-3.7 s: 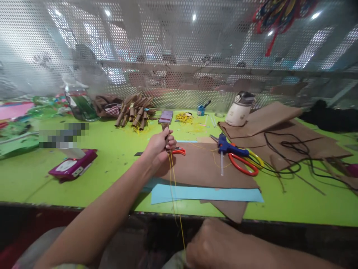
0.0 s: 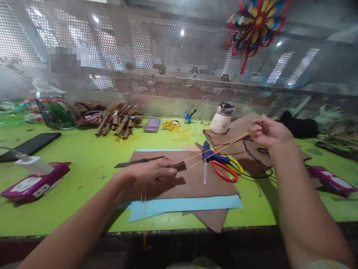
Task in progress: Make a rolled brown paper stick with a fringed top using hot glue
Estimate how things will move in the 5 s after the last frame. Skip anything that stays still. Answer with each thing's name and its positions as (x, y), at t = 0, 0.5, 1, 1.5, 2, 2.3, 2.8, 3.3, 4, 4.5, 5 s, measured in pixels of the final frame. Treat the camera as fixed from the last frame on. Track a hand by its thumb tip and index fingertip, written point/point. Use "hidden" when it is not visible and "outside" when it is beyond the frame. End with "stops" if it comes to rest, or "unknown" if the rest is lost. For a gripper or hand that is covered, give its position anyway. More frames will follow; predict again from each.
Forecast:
folded brown paper strip: (177, 167) (178, 165) (145, 144) (144, 145) (170, 128) (162, 161) (172, 148) (171, 151) (170, 155) (174, 162) (177, 169)
yellow string: (211, 153) (214, 148) (151, 203) (153, 204) (185, 183) (192, 197) (188, 194) (187, 176) (186, 154) (191, 152) (215, 155)
left hand: (176, 172)/(178, 173) (177, 168)/(177, 175) (144, 133)/(147, 134) (139, 134)/(139, 137) (31, 114)/(46, 112) (157, 128)/(159, 121) (173, 154)/(172, 160) unknown

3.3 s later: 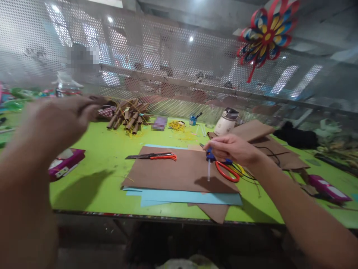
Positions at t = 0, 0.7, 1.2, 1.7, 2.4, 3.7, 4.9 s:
folded brown paper strip: (182, 147) (180, 150) (182, 157) (184, 163) (184, 167) (184, 166) (182, 162)
yellow string: (195, 169) (194, 150) (198, 150) (221, 154) stops
right hand: (211, 145)/(206, 152) (201, 154)/(200, 159) (221, 144)/(219, 144) (191, 164)/(187, 167) (191, 167)/(188, 170) (190, 167)/(187, 170) (192, 165)/(186, 164)

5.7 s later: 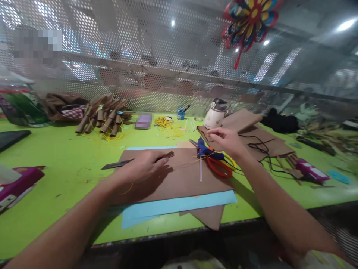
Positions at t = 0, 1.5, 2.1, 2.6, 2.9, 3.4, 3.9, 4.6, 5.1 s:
folded brown paper strip: (166, 156) (172, 167) (173, 171) (173, 170) (172, 170) (172, 168) (162, 159) (148, 147) (147, 137)
yellow string: (190, 162) (200, 172) (198, 181) (198, 179) (198, 179) (198, 179) (170, 181) (127, 185) (131, 182)
brown paper sheet: (210, 215) (210, 215) (210, 215) (210, 215) (207, 216) (209, 214) (229, 175) (167, 171) (171, 179)
left hand: (170, 159)/(174, 158) (171, 169)/(169, 174) (173, 173)/(168, 177) (176, 171)/(170, 174) stops
right hand: (210, 135)/(206, 135) (234, 178)/(228, 180) (216, 157)/(212, 154) (219, 211)/(218, 211) (224, 223)/(214, 223) (226, 211)/(218, 213) (266, 164)/(267, 160) (162, 200)/(160, 202) (158, 222)/(155, 222)

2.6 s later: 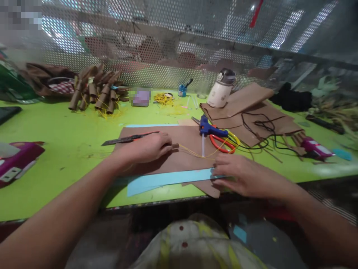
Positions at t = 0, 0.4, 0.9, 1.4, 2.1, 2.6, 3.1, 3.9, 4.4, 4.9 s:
folded brown paper strip: (173, 146) (173, 146) (172, 145) (161, 136) (146, 123) (144, 112) (170, 127) (163, 151) stops
yellow string: (199, 155) (199, 155) (199, 155) (170, 157) (128, 161) (131, 158) (190, 126) (185, 140) (175, 147) (191, 150)
brown paper sheet: (208, 188) (206, 187) (208, 185) (235, 147) (166, 146) (171, 155) (184, 146) (186, 144) (181, 142) (183, 150)
right hand: (218, 182)/(217, 183) (222, 193)/(212, 193) (225, 182)/(218, 185) (279, 135)/(281, 130) (163, 173)/(161, 175) (159, 192)/(157, 192) (165, 171)/(162, 172) (178, 165)/(177, 168) (177, 151)/(171, 151) (218, 140)/(215, 140)

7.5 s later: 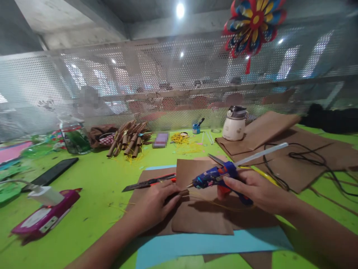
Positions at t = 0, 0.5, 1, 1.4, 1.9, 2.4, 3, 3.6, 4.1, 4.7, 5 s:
right hand: (223, 180)/(222, 197) (224, 182)/(226, 200) (223, 186)/(228, 203) (219, 187)/(226, 205) (218, 188)/(230, 205) (218, 185)/(230, 204) (215, 184)/(226, 204) (217, 185)/(226, 203) (217, 185)/(228, 203) (215, 185)/(227, 203) (217, 186)/(232, 204)

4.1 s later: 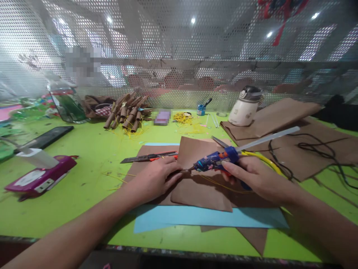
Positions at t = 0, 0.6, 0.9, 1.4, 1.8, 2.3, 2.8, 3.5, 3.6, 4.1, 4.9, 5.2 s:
left hand: (184, 175)/(185, 175) (184, 175)/(186, 174) (184, 175)/(185, 175) (184, 176)/(184, 176) (183, 174)/(184, 171) (179, 172)/(182, 169) (180, 172)/(181, 168) (180, 176)/(185, 173) (179, 176)/(184, 173) (180, 173)/(187, 173) (180, 173)/(186, 174) (180, 173)/(185, 175)

